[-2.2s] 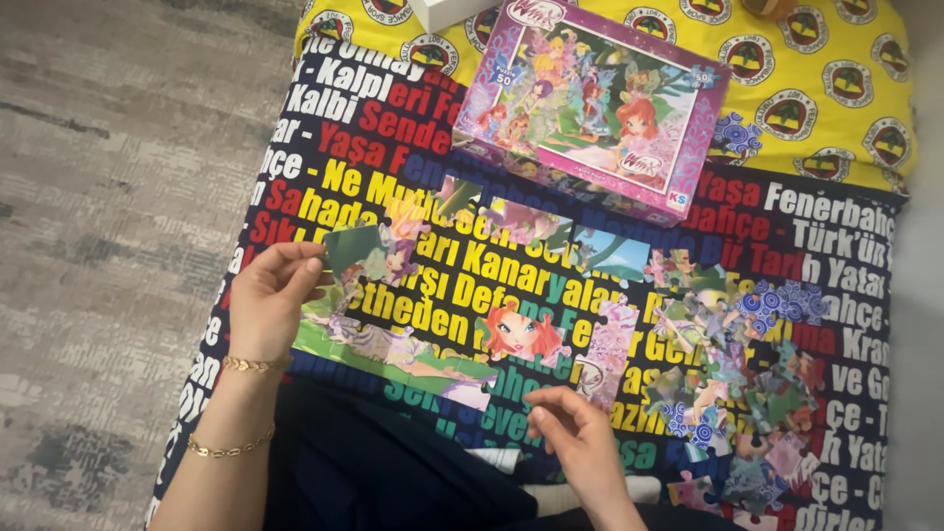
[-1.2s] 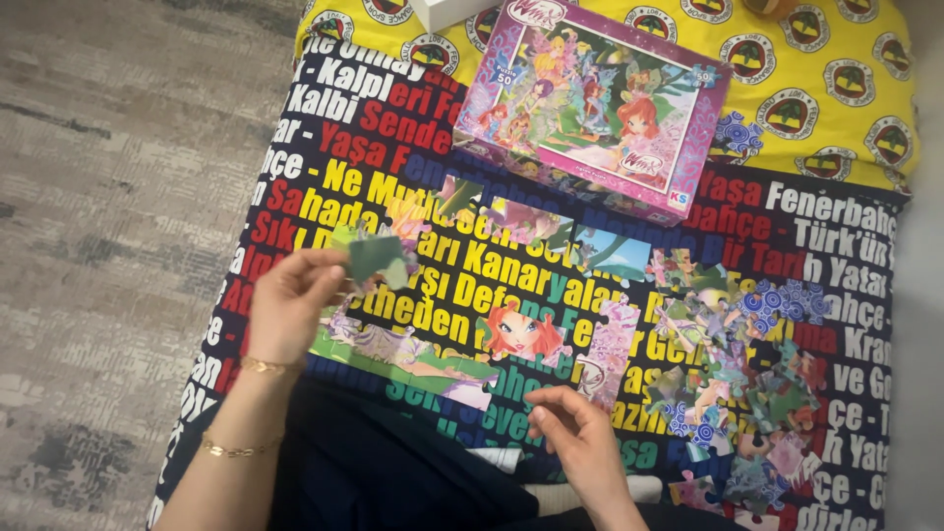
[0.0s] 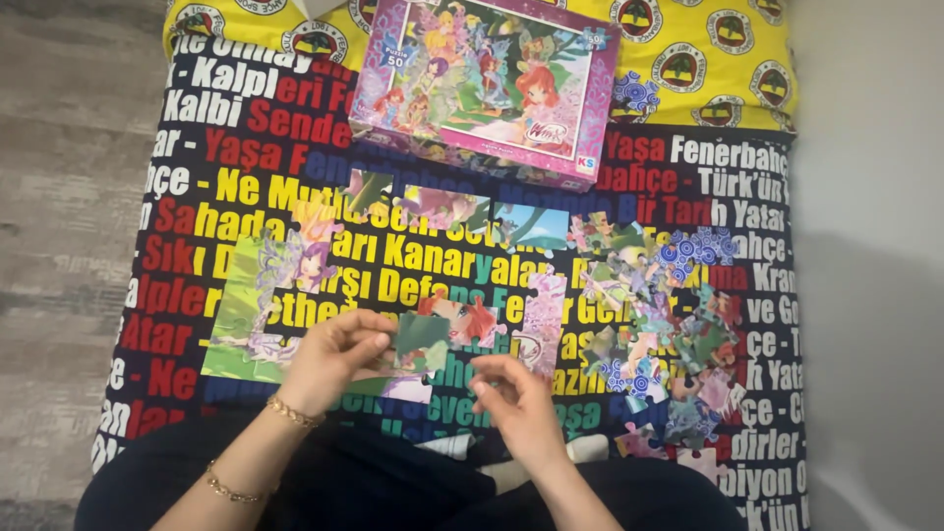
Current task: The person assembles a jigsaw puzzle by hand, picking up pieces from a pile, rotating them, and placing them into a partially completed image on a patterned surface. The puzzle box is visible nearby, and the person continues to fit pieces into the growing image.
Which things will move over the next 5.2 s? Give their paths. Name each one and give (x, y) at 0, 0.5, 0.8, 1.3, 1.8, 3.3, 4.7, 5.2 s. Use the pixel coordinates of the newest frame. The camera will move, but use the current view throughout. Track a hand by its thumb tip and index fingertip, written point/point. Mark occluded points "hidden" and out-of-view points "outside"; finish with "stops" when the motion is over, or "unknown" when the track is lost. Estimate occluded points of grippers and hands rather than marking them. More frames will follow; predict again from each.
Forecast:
dark green edge puzzle piece: (423, 339) (446, 360) (452, 365) (467, 361) (482, 294) (489, 230) (477, 222) (477, 222)
pink and green edge puzzle piece: (468, 214) (468, 214) (468, 214) (468, 214) (468, 214) hidden (466, 237) (514, 264)
purple and yellow edge puzzle piece: (426, 205) (426, 205) (426, 205) (426, 205) hidden hidden hidden (437, 257)
left hand: (387, 345)/(393, 335) (412, 358)/(418, 349) (420, 364)/(425, 355) (430, 308)/(442, 302) (432, 223)/(456, 186) (490, 236)/(470, 197) (446, 254)/(462, 209) (424, 252)/(413, 229)
right hand: (476, 386)/(470, 367) (477, 383)/(471, 372) (483, 379)/(477, 380) (494, 373)/(488, 377) (507, 316)/(509, 295) (522, 282)/(528, 246) (490, 261)/(489, 239) (526, 263)/(522, 251)

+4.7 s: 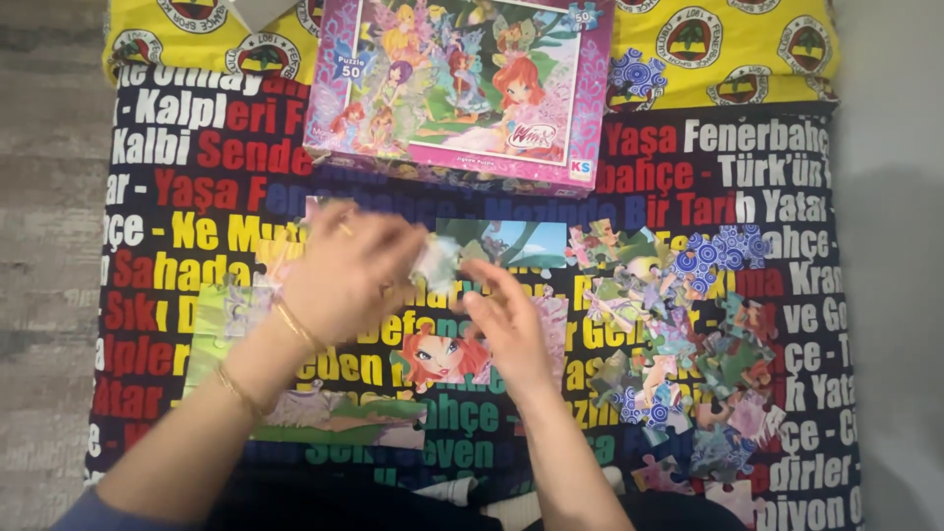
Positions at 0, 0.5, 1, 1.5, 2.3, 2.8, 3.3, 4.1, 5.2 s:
pink and green edge puzzle piece: (440, 263) (501, 283) (534, 274) (601, 292) (611, 314) (597, 320) (602, 320) (611, 321) (603, 316)
purple and yellow edge puzzle piece: hidden (410, 285) (399, 293) (397, 287) (392, 244) (381, 320) (467, 296) (591, 245) (586, 246)
olive and pink edge puzzle piece: (323, 209) (323, 209) (323, 209) (323, 209) (323, 209) (323, 209) (328, 210) (404, 231) (265, 207)
left hand: (418, 285)/(429, 234) (394, 284)/(381, 256) (400, 339)/(383, 303) (386, 307)/(380, 275) (361, 252)/(367, 236) (349, 305)/(361, 298) (324, 242)/(332, 221) (382, 245)/(380, 233) (253, 237)/(239, 207)
right hand: (466, 293)/(467, 263) (512, 285)/(508, 268) (549, 277)/(553, 273) (606, 296)/(606, 280) (626, 292)/(600, 280) (611, 292)/(588, 284) (481, 295)/(470, 297) (610, 266)/(605, 299) (607, 264)/(595, 288)

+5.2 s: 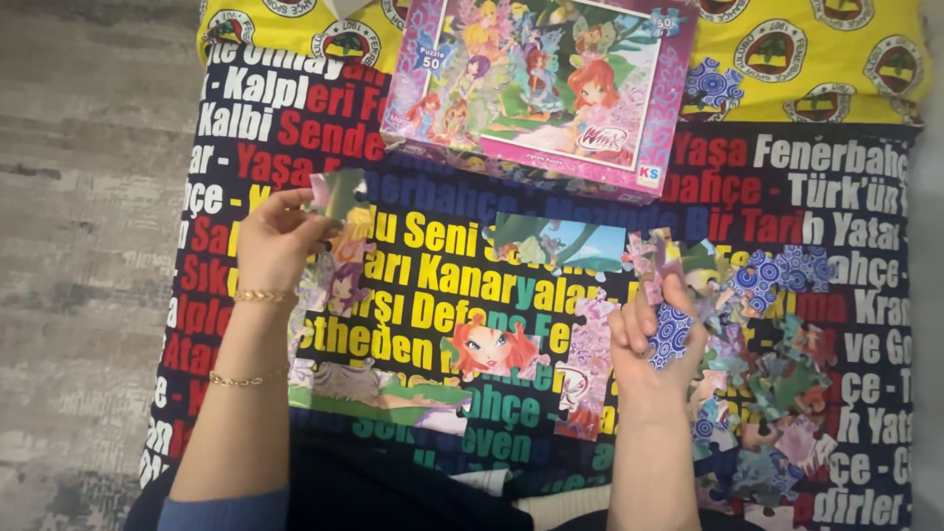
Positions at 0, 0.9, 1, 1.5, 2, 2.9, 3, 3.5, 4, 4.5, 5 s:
purple and yellow edge puzzle piece: (656, 261) (657, 260) (656, 259) (669, 266) (643, 399) (793, 455) (787, 457) (785, 454) (783, 451) (783, 451) hidden
olive and pink edge puzzle piece: (338, 193) (421, 212) (420, 213) (427, 221) (399, 224) stops
bright green and red puzzle piece: hidden hidden hidden hidden hidden (810, 403) (810, 403) (794, 391) (865, 412) (856, 418) (843, 423)
blue swirl-backed puzzle piece: hidden hidden hidden hidden (823, 298) (777, 275) (772, 273) (754, 263) (738, 246) (733, 230) (714, 198)
blue swirl-backed puzzle piece: (804, 268) (804, 268) (804, 268) (804, 268) (804, 268) (801, 261) (822, 263) (795, 250) stops
pile of loose puzzle pieces: (752, 376) (752, 376) (752, 376) (752, 376) (752, 376) (752, 376) (752, 376) (752, 376) (756, 398) (765, 394) (787, 397)
left hand: (325, 222)/(314, 192) (396, 227)/(390, 201) (397, 230)/(390, 203) (399, 232)/(382, 205) (591, 398)/(600, 375) (794, 301)/(814, 233) (806, 308)/(825, 266) (744, 282)/(768, 242) (700, 384)/(718, 355) (736, 308)/(749, 272) (812, 316)/(785, 327)
right hand: (675, 281)/(661, 305) (672, 284)/(650, 287) (672, 283)/(647, 280) (684, 283)/(671, 295) (683, 421)/(655, 394) (837, 459)/(846, 448) (848, 458)/(849, 447) (763, 405)/(817, 389) (831, 417)/(852, 407) (821, 421)/(847, 420) (815, 350)/(820, 343)

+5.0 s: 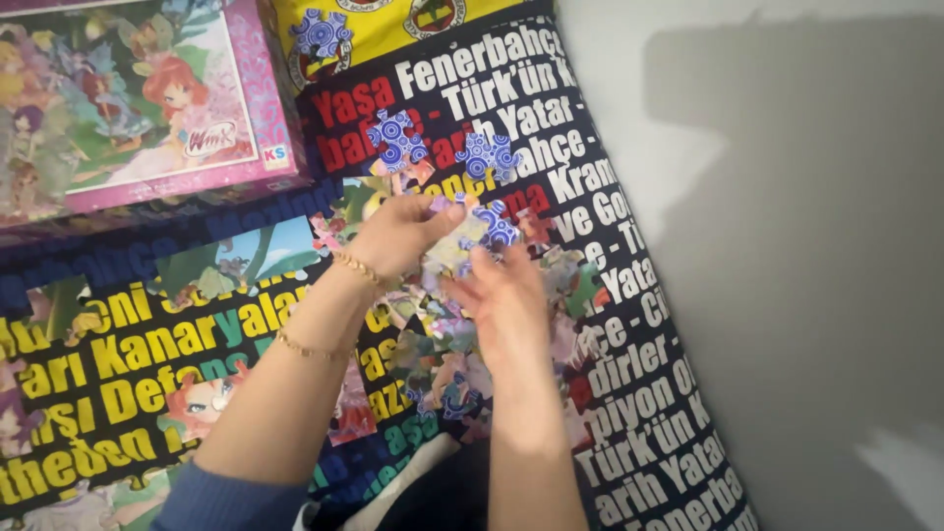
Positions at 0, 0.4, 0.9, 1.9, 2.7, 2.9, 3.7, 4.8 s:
pink and yellow fairy puzzle piece: (450, 207) (444, 195) (433, 217) (464, 223) (339, 358) (261, 347) (217, 325) (52, 420)
dark green puzzle piece with blue patterned back: (494, 229) (500, 233) (516, 243) (507, 254) hidden hidden hidden hidden
left hand: (473, 220)/(463, 238) (451, 206)/(448, 205) (432, 190)/(422, 189) (444, 241)/(457, 246) (340, 371)/(337, 354) (243, 361)/(231, 344) (186, 339)/(187, 327) (15, 441)/(19, 413)
right hand: (476, 253)/(487, 241) (496, 247)/(508, 232) (521, 259)/(525, 227) (528, 266)/(536, 240) (336, 376)/(312, 335) (315, 352)/(295, 313) (322, 351)/(310, 328) (81, 424)/(79, 406)

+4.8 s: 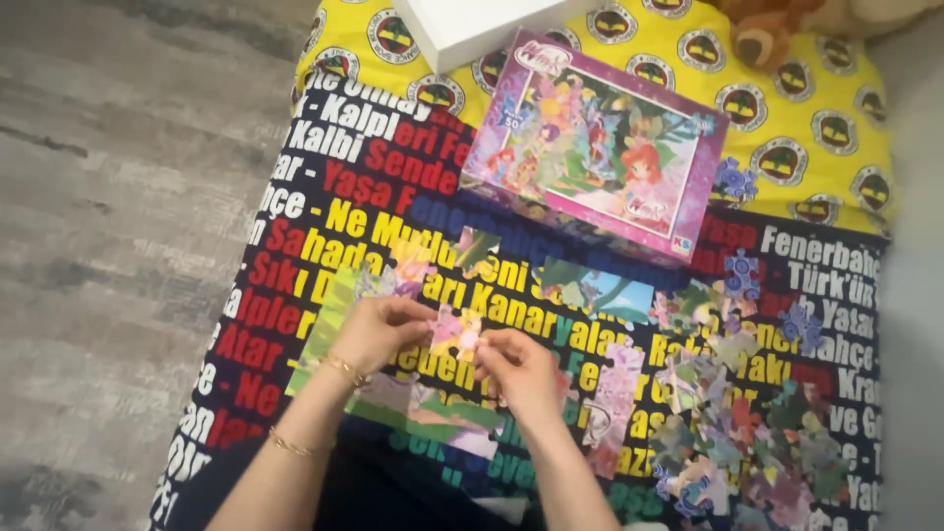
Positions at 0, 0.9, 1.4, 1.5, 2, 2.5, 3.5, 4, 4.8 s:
pink and yellow fairy puzzle piece: (459, 333) (461, 290) (468, 282) (470, 278) (464, 280) (466, 280) (440, 280) (428, 280) (428, 280)
left hand: (432, 332)/(438, 315) (384, 328)/(408, 268) (456, 336)/(465, 294) (468, 341)/(465, 291) (505, 382)/(477, 314) (504, 363)/(476, 301) (512, 326)/(495, 272) (737, 430)/(754, 393) (767, 468)/(758, 489)
right hand: (480, 349)/(477, 334) (480, 303)/(486, 300) (492, 287)/(496, 271) (499, 282)/(500, 262) (776, 407)/(780, 390) (871, 460)/(878, 450) outside outside outside

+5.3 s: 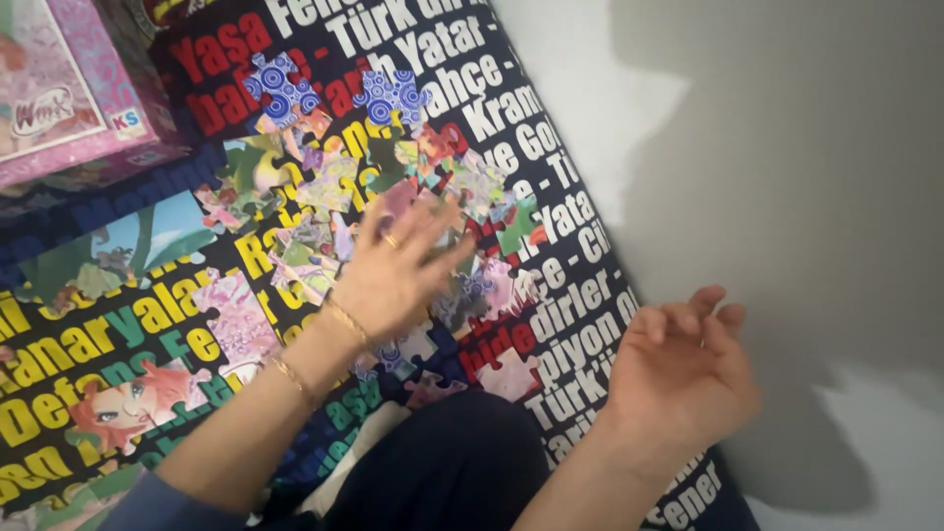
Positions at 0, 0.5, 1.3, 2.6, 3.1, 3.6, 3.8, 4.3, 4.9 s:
pale green and lilac puzzle piece: hidden hidden hidden hidden (323, 348) (222, 343) (226, 290) (206, 260) (219, 244)
pile of loose puzzle pieces: (413, 251) (406, 246) (411, 240) (391, 226) (376, 233) stops
left hand: (450, 282)/(480, 237) (498, 369)/(519, 350) (407, 243)/(402, 197) (417, 236)/(401, 218) (326, 370)/(299, 353) (212, 367)/(218, 344) (124, 293)/(84, 248) (143, 248)/(115, 204) (147, 241)/(117, 194)
right hand: (702, 329)/(735, 314) (688, 321)/(723, 310) (668, 306)/(696, 288) (639, 298)/(655, 281) (517, 326)/(531, 300) (244, 357)/(247, 333) (254, 293)/(253, 277) (223, 257)/(228, 244) (238, 236)/(243, 228)

